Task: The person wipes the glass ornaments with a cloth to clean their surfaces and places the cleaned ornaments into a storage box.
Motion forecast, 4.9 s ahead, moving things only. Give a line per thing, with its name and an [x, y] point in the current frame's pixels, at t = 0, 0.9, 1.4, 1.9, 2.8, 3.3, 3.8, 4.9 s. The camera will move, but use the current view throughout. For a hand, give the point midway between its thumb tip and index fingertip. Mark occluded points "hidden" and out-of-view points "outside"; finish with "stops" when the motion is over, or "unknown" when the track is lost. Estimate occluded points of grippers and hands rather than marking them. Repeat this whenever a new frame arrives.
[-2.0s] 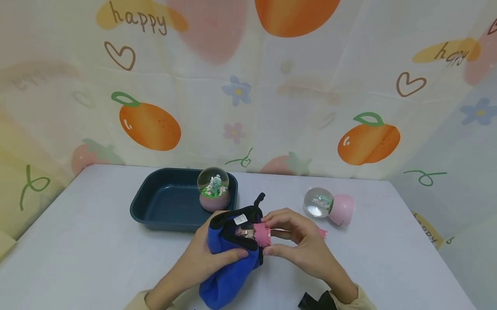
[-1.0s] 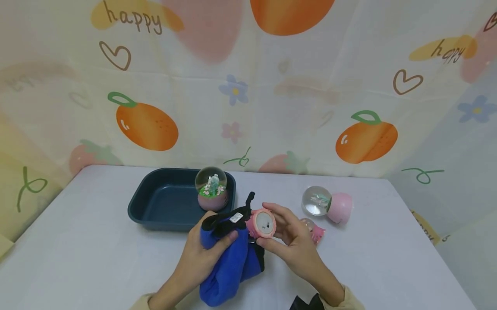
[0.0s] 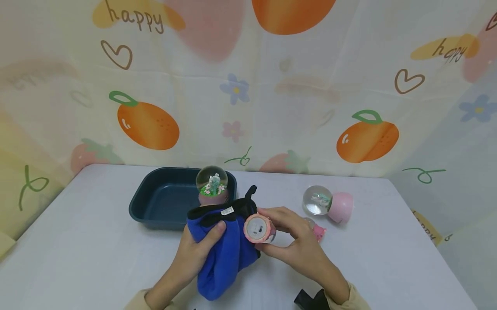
blue cloth with black trim: [223, 251] [226, 256] [230, 257] [226, 257] [220, 244] [233, 251] [236, 250] [230, 258]
small snow globe with pink base: [260, 229] [254, 244] [257, 240] [257, 246] [257, 238] [262, 240] [264, 238] [259, 248]
left hand: [221, 220] [229, 223] [232, 225] [229, 224] [214, 212] [234, 222] [239, 226] [239, 228]
right hand: [253, 228] [248, 244] [251, 242] [251, 247] [254, 238] [251, 239] [253, 238] [252, 248]

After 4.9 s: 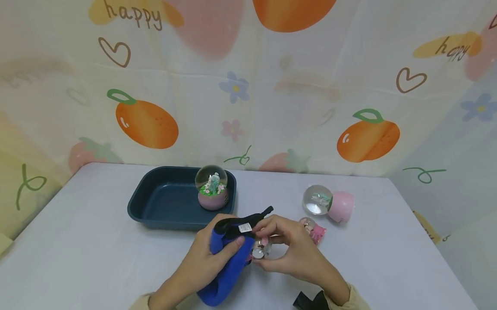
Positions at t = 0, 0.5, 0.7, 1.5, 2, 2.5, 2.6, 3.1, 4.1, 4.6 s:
blue cloth with black trim: [229, 258] [222, 252] [225, 254] [223, 255] [222, 253] [227, 243] [228, 243] [233, 246] [232, 246] [227, 240]
small snow globe with pink base: [259, 248] [258, 249] [259, 247] [256, 248] [256, 245] [259, 237] [259, 238] [260, 241] [261, 234] [261, 228]
left hand: [238, 228] [227, 221] [233, 224] [232, 223] [226, 221] [222, 217] [224, 218] [239, 228] [234, 223] [223, 216]
right hand: [252, 248] [258, 250] [257, 248] [257, 250] [257, 246] [255, 239] [255, 240] [252, 244] [256, 238] [259, 232]

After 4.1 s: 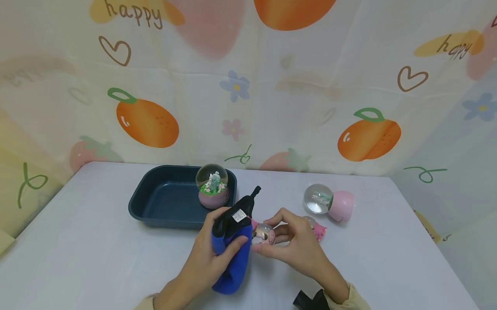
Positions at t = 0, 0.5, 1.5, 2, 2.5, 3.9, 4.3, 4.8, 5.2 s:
blue cloth with black trim: [232, 245] [227, 239] [234, 245] [229, 240] [230, 252] [240, 268] stops
small snow globe with pink base: [261, 233] [261, 227] [261, 235] [269, 227] [266, 230] [259, 221] [241, 211] [228, 202] [222, 200]
left hand: [234, 221] [223, 215] [236, 225] [226, 218] [226, 219] [243, 242] [242, 237] stops
right hand: [256, 237] [260, 231] [260, 227] [273, 220] [268, 217] [256, 219] [236, 210] [222, 202] [213, 200]

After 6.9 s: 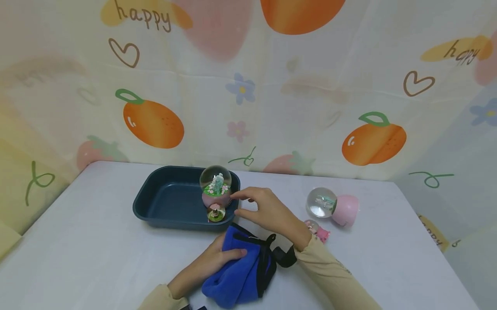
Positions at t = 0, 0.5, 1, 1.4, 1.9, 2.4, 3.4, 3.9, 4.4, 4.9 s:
blue cloth with black trim: [241, 268] [241, 267] [241, 267] [241, 267] [241, 266] [242, 264] [240, 250] [249, 262] [244, 266] [242, 257]
small snow globe with pink base: [317, 231] [317, 231] [317, 231] [317, 231] [317, 231] [309, 227] [277, 247] [273, 248] [271, 252] [271, 246]
left hand: [242, 239] [242, 242] [242, 242] [243, 242] [243, 242] [241, 237] [236, 227] [253, 237] [249, 240] [243, 232]
right hand: [229, 205] [263, 212] [291, 220] [305, 225] [306, 230] [306, 230] [276, 247] [268, 250] [266, 253] [266, 245]

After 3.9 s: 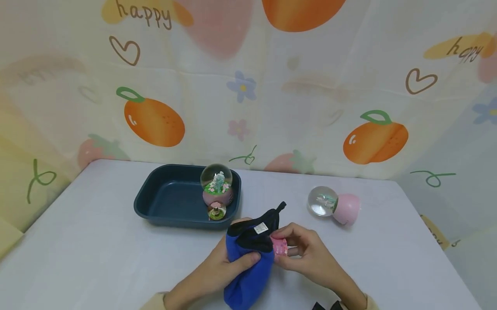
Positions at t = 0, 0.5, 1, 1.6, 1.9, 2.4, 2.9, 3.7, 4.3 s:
blue cloth with black trim: [249, 260] [245, 264] [242, 255] [243, 259] [238, 256] [237, 254] [239, 263] [235, 256] [236, 260]
left hand: [253, 236] [249, 238] [243, 230] [248, 238] [242, 233] [241, 227] [250, 238] [243, 233] [241, 239]

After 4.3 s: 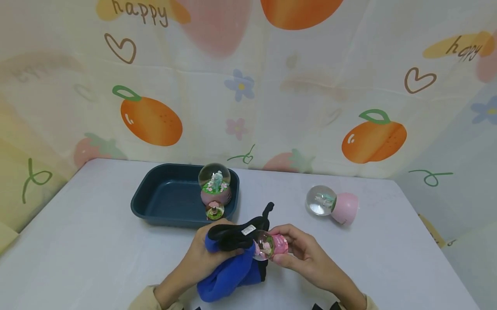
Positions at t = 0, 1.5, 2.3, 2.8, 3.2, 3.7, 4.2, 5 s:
blue cloth with black trim: [234, 260] [235, 266] [236, 265] [234, 264] [233, 263] [243, 261] [243, 262] [241, 267]
small snow globe with pink base: [271, 245] [263, 258] [262, 262] [263, 259] [264, 254] [271, 241] [268, 249] [266, 253]
left hand: [239, 239] [246, 241] [246, 238] [244, 234] [240, 231] [247, 238] [248, 243] [251, 251]
right hand: [267, 243] [259, 258] [260, 262] [262, 259] [262, 255] [268, 243] [266, 248] [261, 254]

